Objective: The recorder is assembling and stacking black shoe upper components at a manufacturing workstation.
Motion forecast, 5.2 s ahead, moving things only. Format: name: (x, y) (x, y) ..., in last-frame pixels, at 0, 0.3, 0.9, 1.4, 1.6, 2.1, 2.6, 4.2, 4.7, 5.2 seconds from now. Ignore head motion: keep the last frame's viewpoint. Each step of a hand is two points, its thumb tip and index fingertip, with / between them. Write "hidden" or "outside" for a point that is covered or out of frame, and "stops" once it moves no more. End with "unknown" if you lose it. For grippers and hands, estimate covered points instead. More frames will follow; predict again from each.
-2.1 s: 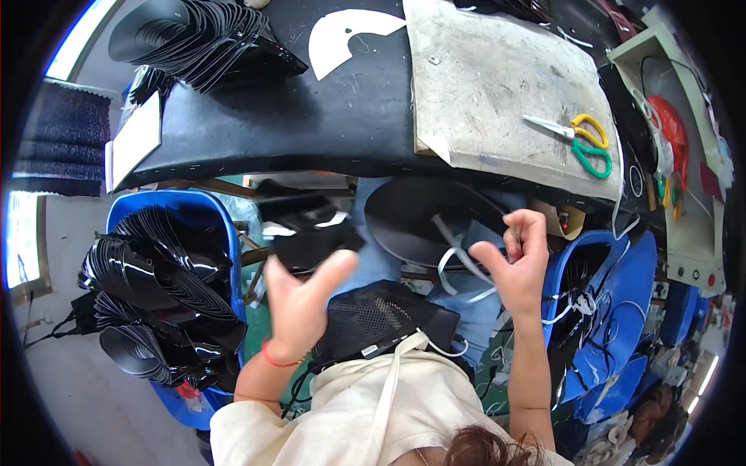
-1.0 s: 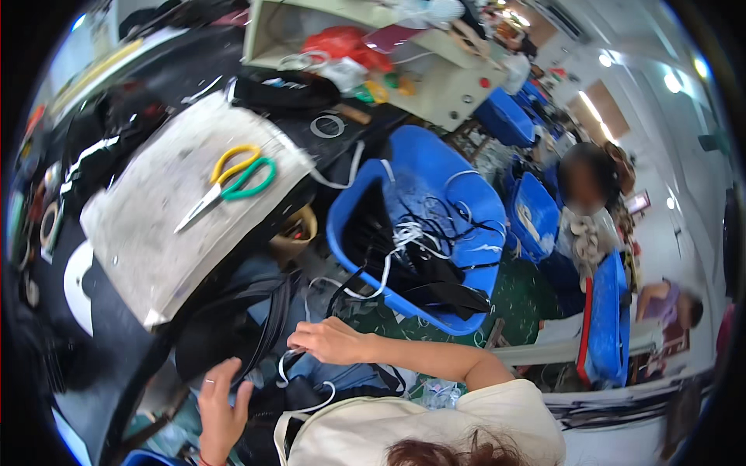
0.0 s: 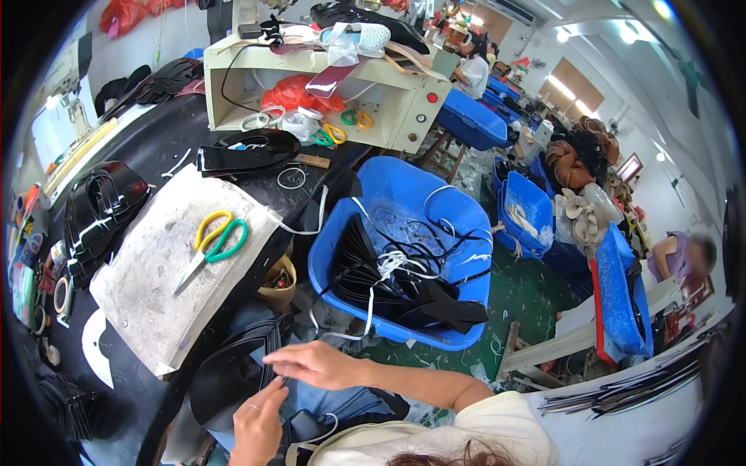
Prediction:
long black trim strip: (275, 375) (268, 375) (234, 370) (232, 393) (222, 368) (218, 380) (243, 411) (187, 339) (198, 328) (256, 340)
white backing tape: (344, 334) (359, 332) (365, 282) (328, 307) (328, 307) (327, 305) (323, 305) (368, 214) (372, 227) (398, 239)
small thread snips: (289, 365) (286, 362) (284, 356) (283, 351) (284, 339) (292, 335) (281, 375) hidden hidden hidden
left hand: (271, 401)/(278, 393) (261, 399)/(263, 393) (193, 398)/(193, 391) (202, 420)/(199, 416) (182, 409)/(170, 405) (229, 367)/(246, 353) (263, 379)/(255, 360) unknown
right hand: (283, 368)/(272, 357) (275, 375)/(273, 371) (421, 224)/(422, 220) (274, 367)/(267, 369) (273, 353)/(262, 345) (278, 340)/(266, 324) (271, 363)/(264, 361) (361, 143)/(358, 146) outside outside

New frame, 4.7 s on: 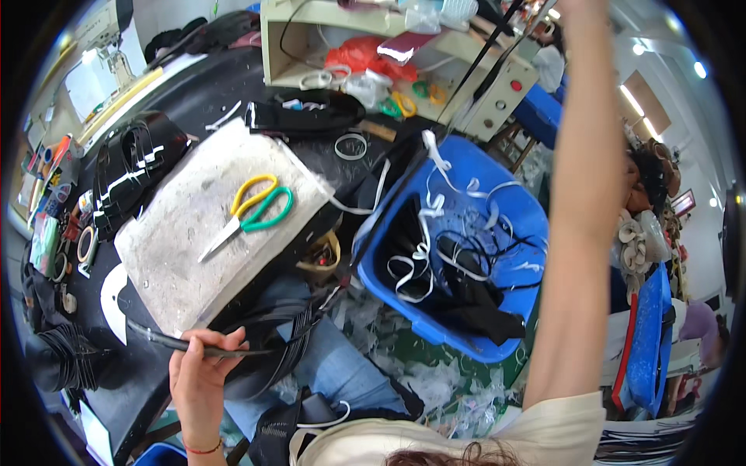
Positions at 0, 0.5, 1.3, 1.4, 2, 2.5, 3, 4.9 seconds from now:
long black trim strip: (204, 347) (276, 425) (153, 328) (154, 351) (213, 318) (214, 298) (170, 326) hidden
white backing tape: (429, 216) (479, 275) (379, 312) stops
blue plastic bin with trim strips: (452, 247) (452, 247) (454, 242) (448, 238) (458, 246) (454, 230) (450, 236) (460, 295)
left hand: (186, 336)/(211, 338) (233, 337)/(262, 336) (96, 278)/(115, 194) (92, 257)/(123, 172) (154, 251)/(184, 181) (164, 221)/(191, 156) (127, 262)/(130, 205) unknown

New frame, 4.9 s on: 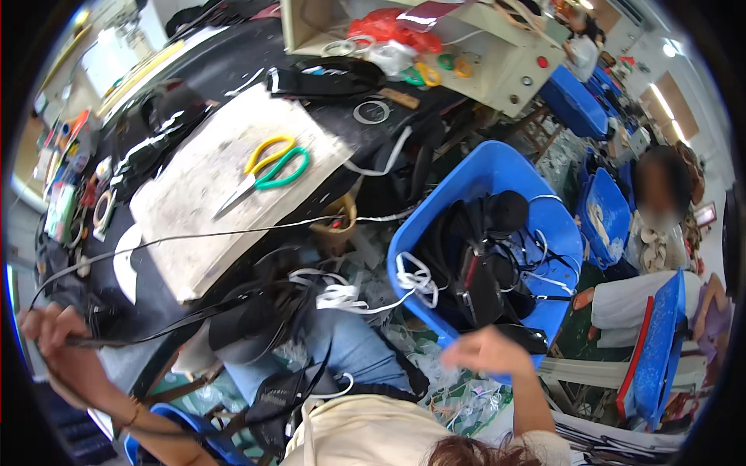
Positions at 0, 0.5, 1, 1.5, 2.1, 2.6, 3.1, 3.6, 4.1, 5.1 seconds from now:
long black trim strip: hidden (157, 367) (285, 123) (258, 203) (239, 169) (194, 219) (441, 182) (538, 132) (397, 46) (237, 355)
small thread snips: hidden (350, 228) (399, 255) (440, 166) (430, 108) (436, 150) (461, 108) (461, 77) (459, 51) (256, 317)
right hand: (449, 360)/(450, 358) (354, 237)/(358, 227) (379, 241)/(366, 193) (414, 169)/(403, 162) (426, 123)/(438, 127) (419, 151)/(414, 162) (433, 115)/(422, 120) (600, 84)/(598, 75) outside (247, 342)/(250, 330)

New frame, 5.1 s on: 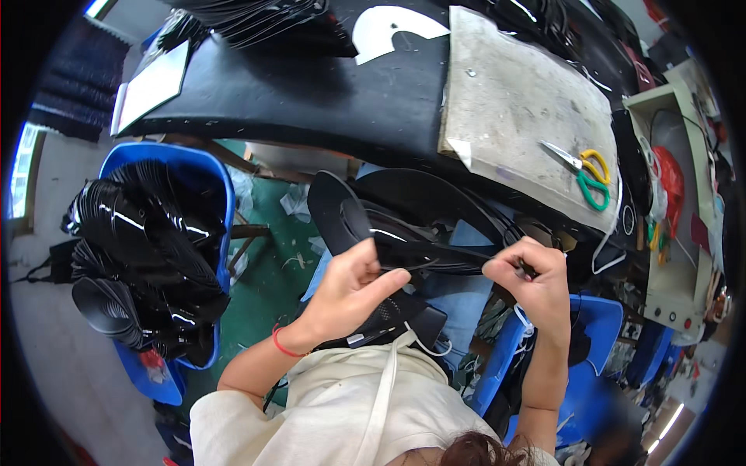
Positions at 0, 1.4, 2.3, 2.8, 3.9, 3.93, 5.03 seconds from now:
tall stack of black shoe uppers: (268, 21) (268, 21) (268, 21) (268, 21) (268, 21) (268, 21) (194, 75)
long black trim strip: (455, 263) (436, 276) (453, 257) (440, 248) hidden hidden hidden
glossy black shoe upper: (373, 231) (379, 234) (363, 237) (356, 231) hidden hidden hidden
small thread snips: (525, 270) (509, 272) (445, 286) (410, 292) (458, 246) (466, 246) (351, 63)
left hand: (402, 276)/(404, 257) (385, 280)/(398, 261) (404, 281)/(404, 255) (389, 273)/(390, 247) outside outside (282, 72)/(211, 74)
right hand: (479, 267)/(493, 262) (468, 282)/(489, 274) (506, 226)/(497, 212) (412, 293)/(411, 283) (469, 249)/(461, 226) (475, 253)/(467, 229) (315, 66)/(322, 59)

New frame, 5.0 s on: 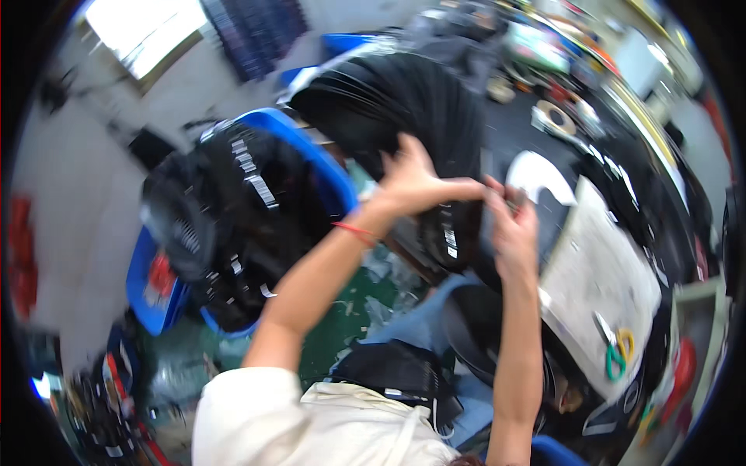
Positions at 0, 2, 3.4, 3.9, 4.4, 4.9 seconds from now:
tall stack of black shoe uppers: (402, 128) (189, 204) (254, 221) stops
small thread snips: (513, 204) hidden (509, 377) (522, 383) (510, 378) (531, 388)
left hand: (473, 185)/(409, 134) (207, 178)/(188, 155) (479, 365)/(485, 356) (477, 369)/(484, 362) (471, 374)/(478, 366) (467, 360)/(473, 355)
right hand: (492, 192)/(495, 186) (680, 401)/(682, 388) (483, 367)/(502, 359) (493, 377)/(506, 379) (486, 371)/(500, 377) (499, 389)/(509, 379)

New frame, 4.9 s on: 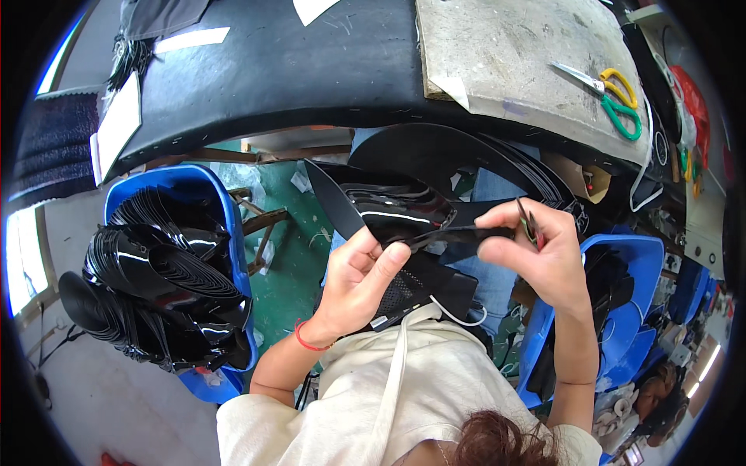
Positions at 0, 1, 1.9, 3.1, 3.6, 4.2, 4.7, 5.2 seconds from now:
long black trim strip: (449, 233) (448, 216) (469, 219) (607, 258) (581, 215) (604, 219) (593, 221) hidden
glossy black shoe upper: (382, 207) (355, 200) (365, 210) (255, 6) stops
glossy black shoe upper: hidden hidden hidden hidden (437, 176) (412, 174) (437, 182) (387, 186)
small thread snips: (527, 224) (453, 270) hidden (647, 276) (606, 226) (619, 234) (612, 228) (504, 202)
left hand: (404, 246)/(414, 228) (396, 240)/(389, 205) (392, 277)/(433, 212) (509, 201)/(484, 159) (466, 231)/(481, 208) (455, 207)/(466, 195) (464, 228)/(491, 206) (441, 253)/(446, 216)
right hand: (476, 256)/(486, 228) (456, 260)/(448, 255) (428, 252)/(436, 251) (636, 259)/(644, 228) (593, 222)/(583, 212) (614, 229)/(601, 224) (603, 226)/(588, 223) (482, 199)/(488, 183)

